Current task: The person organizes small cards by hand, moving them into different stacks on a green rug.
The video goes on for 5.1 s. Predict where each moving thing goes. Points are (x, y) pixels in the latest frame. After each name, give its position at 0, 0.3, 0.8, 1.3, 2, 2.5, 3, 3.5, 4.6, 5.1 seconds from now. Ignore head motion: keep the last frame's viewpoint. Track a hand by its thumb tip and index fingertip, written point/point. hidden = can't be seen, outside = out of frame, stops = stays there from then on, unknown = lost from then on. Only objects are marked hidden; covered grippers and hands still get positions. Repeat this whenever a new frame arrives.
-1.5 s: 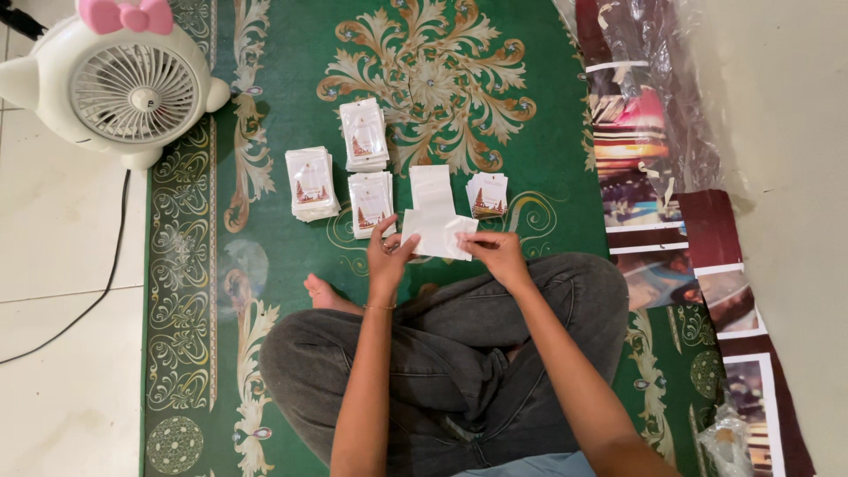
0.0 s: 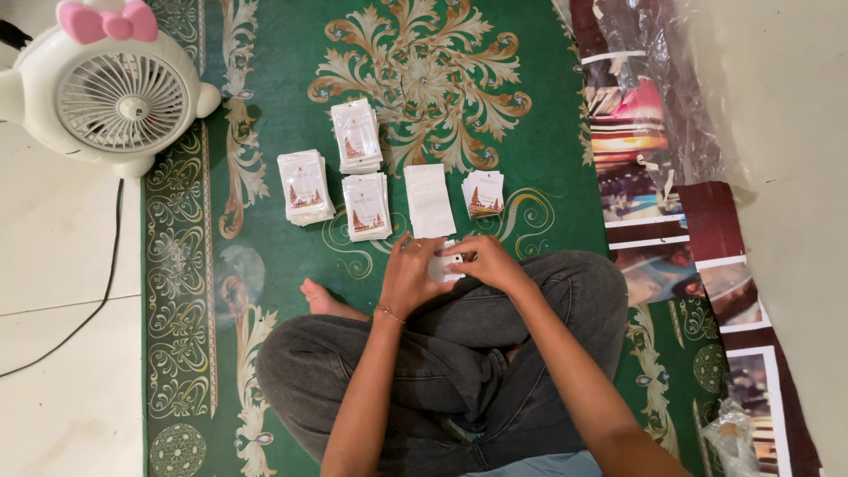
small card with brown temple print: (484, 193) (484, 193) (484, 195) (490, 193) (492, 189) (461, 229) (463, 238) (471, 245) (464, 268) (458, 268)
right hand: (449, 272)/(440, 253) (447, 274)/(443, 264) (487, 189)/(505, 175) (496, 184)/(509, 175) (510, 182)/(515, 173) (477, 243)/(479, 222) (466, 258)/(455, 234) (472, 270)/(469, 227) (470, 284)/(456, 256) (463, 293)/(456, 237)

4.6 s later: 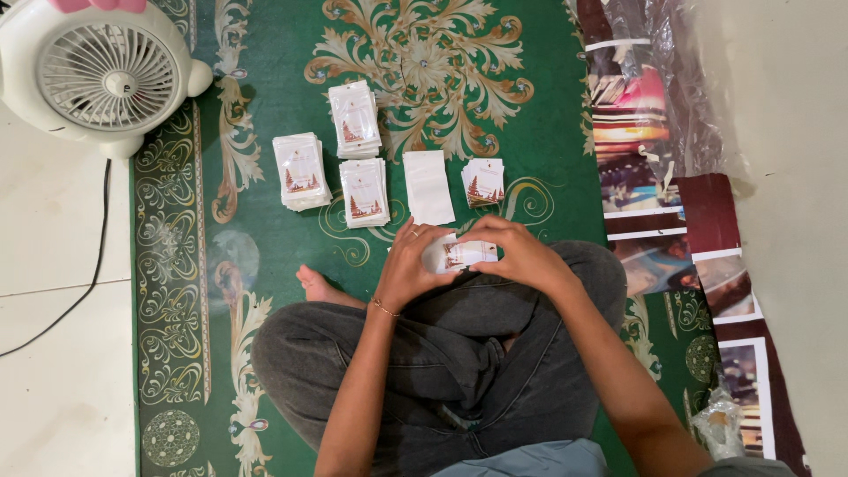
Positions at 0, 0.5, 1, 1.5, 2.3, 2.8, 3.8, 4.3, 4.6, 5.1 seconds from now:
white plastic card sleeve: (433, 256) (429, 255) (431, 252) (428, 256) (432, 235) (439, 244) (441, 240) (444, 262) (402, 202) (363, 188)
small card with brown temple print: (469, 253) (463, 253) (448, 250) (441, 255) (435, 234) (438, 244) (434, 241) (438, 257) (399, 197) (362, 184)
left hand: (456, 278)/(452, 232) (456, 281)/(455, 233) (455, 276)/(450, 225) (457, 278)/(451, 229) (429, 238)/(415, 205) (432, 242)/(420, 220) (432, 233)/(422, 219) (445, 256)/(442, 225) (348, 220)/(334, 208) (356, 221)/(338, 209)
right hand: (473, 270)/(460, 241) (467, 279)/(460, 222) (477, 248)/(474, 239) (460, 257)/(457, 247) (461, 242)/(466, 231) (470, 240)/(472, 231) (464, 252)/(466, 235) (471, 267)/(466, 254) (427, 212)/(429, 211) (383, 196)/(396, 201)

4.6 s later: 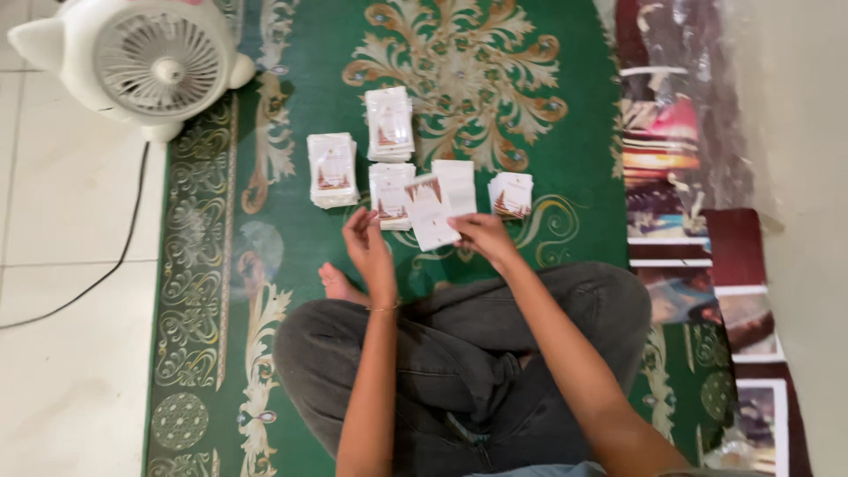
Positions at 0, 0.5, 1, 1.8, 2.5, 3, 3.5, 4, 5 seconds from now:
white plastic card sleeve: (431, 211) (391, 192) stops
small card with brown temple print: (428, 205) (391, 188) stops
white plastic card sleeve: (457, 193) (457, 193) (457, 193) (463, 201) (450, 230) (457, 256) (474, 215) (456, 225) (453, 223)
left hand: (376, 223)/(363, 210) (384, 225)/(367, 211) (400, 228)/(385, 213) (425, 232)/(426, 221) (434, 225)/(434, 225) (452, 242)/(454, 228) (464, 237)/(461, 232) (449, 238)/(449, 238) (434, 224)/(423, 215)
right hand: (452, 222)/(454, 221) (408, 202)/(420, 208) (455, 226)/(479, 201) (477, 209)/(482, 210) (464, 243)/(467, 242) (482, 253)/(479, 243) (458, 240)/(463, 233) (453, 244)/(458, 238) (472, 233)/(470, 222)

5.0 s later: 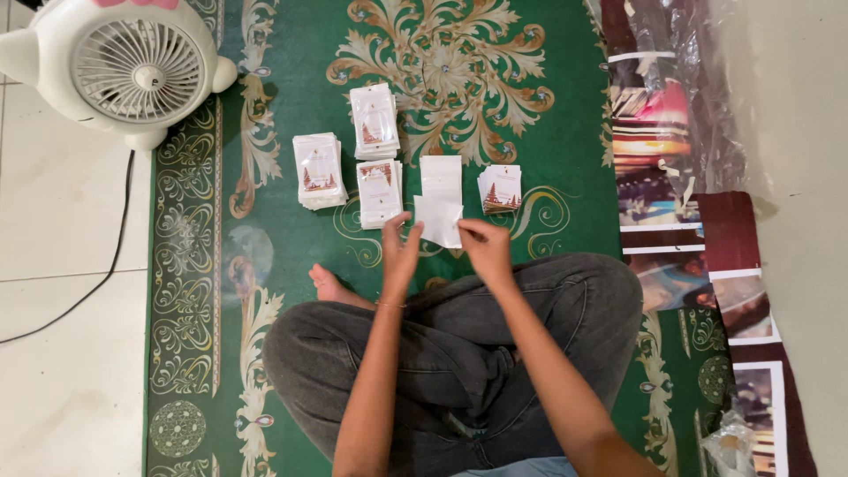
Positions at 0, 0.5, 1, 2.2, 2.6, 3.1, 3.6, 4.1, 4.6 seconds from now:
white plastic card sleeve: (439, 221) (442, 222) (421, 237) (439, 251) (440, 253) (446, 251) (442, 249) (443, 247) (450, 256)
small card with brown temple print: (501, 187) (501, 187) (501, 187) (501, 187) (501, 187) (501, 187) (500, 190) (516, 189) (490, 203)
left hand: (420, 223)/(409, 214) (416, 225)/(403, 214) (417, 224)/(411, 199) (456, 290)/(460, 221) (453, 279)/(455, 227) (458, 272)/(454, 231) (456, 269)/(447, 228) (457, 266)/(446, 225) (470, 273)/(456, 229)
right hand: (460, 231)/(457, 220) (471, 234)/(464, 225) (460, 248)/(449, 259) (452, 260)/(452, 252) (453, 260)/(451, 248) (464, 249)/(460, 241) (496, 192)/(524, 183) (512, 187)/(530, 182) (491, 209)/(499, 195)

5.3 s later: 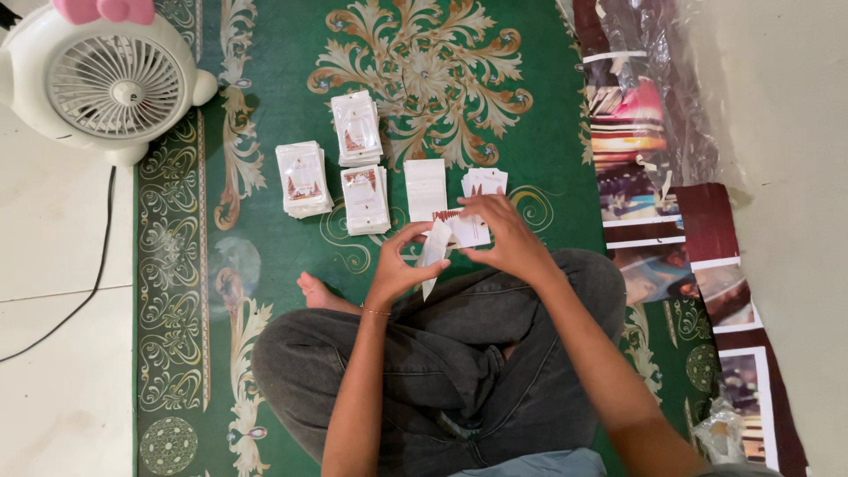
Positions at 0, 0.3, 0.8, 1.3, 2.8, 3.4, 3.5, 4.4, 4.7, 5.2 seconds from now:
small card with brown temple print: (461, 228) (463, 233) (464, 232) (461, 239) (465, 248) (460, 255) (456, 255) (445, 255) stops
left hand: (447, 267)/(434, 227) (451, 269)/(435, 227) (445, 269)/(429, 220) (443, 272)/(429, 221) (443, 277)/(442, 228) (442, 284)/(449, 237) (445, 286)/(453, 236) (449, 282)/(455, 229) (449, 280)/(454, 226) (467, 289)/(470, 223)
right hand: (462, 253)/(458, 217) (466, 255)/(460, 231) (460, 254)/(463, 212) (464, 260)/(460, 242) (472, 262)/(467, 259) (468, 265)/(468, 265) (469, 263)/(469, 262) (465, 253)/(467, 248) (464, 253)/(469, 245) (458, 259)/(461, 251)

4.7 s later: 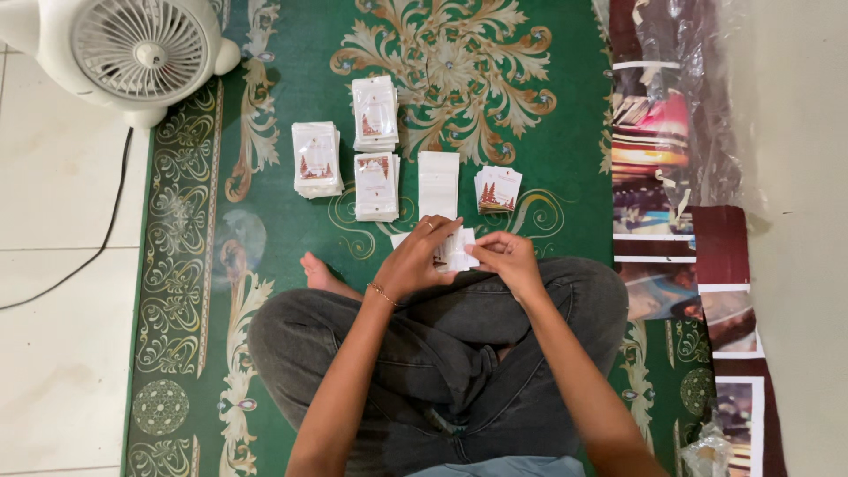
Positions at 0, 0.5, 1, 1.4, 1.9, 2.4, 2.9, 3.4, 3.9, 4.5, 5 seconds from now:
white plastic card sleeve: (435, 249) (436, 254) (456, 255) (445, 242) (425, 219) (376, 184) stops
small card with brown temple print: (448, 249) (447, 254) (450, 253) (440, 246) (424, 223) (375, 188) stops
white plastic card sleeve: (439, 187) (439, 187) (439, 187) (439, 187) (439, 187) (439, 187) (439, 187) (436, 191) (441, 221) (443, 224) (423, 251)
left hand: (451, 276)/(462, 222) (468, 287)/(478, 221) (433, 253)/(434, 240) (434, 251)/(427, 244) (413, 239)/(407, 238) (385, 238)/(387, 238) (391, 243)/(388, 238) (395, 244)/(391, 238) (400, 243)/(402, 240) (403, 244)/(403, 239) (405, 239)/(409, 237)
right hand: (468, 251)/(474, 242) (462, 255)/(466, 248) (466, 257)/(481, 245) (475, 241)/(474, 234) (446, 228)/(446, 225) (393, 185)/(394, 180) (440, 199)/(440, 175) (442, 198)/(444, 186) (442, 212)/(460, 204) (452, 236)/(465, 227) (434, 261)/(430, 246)

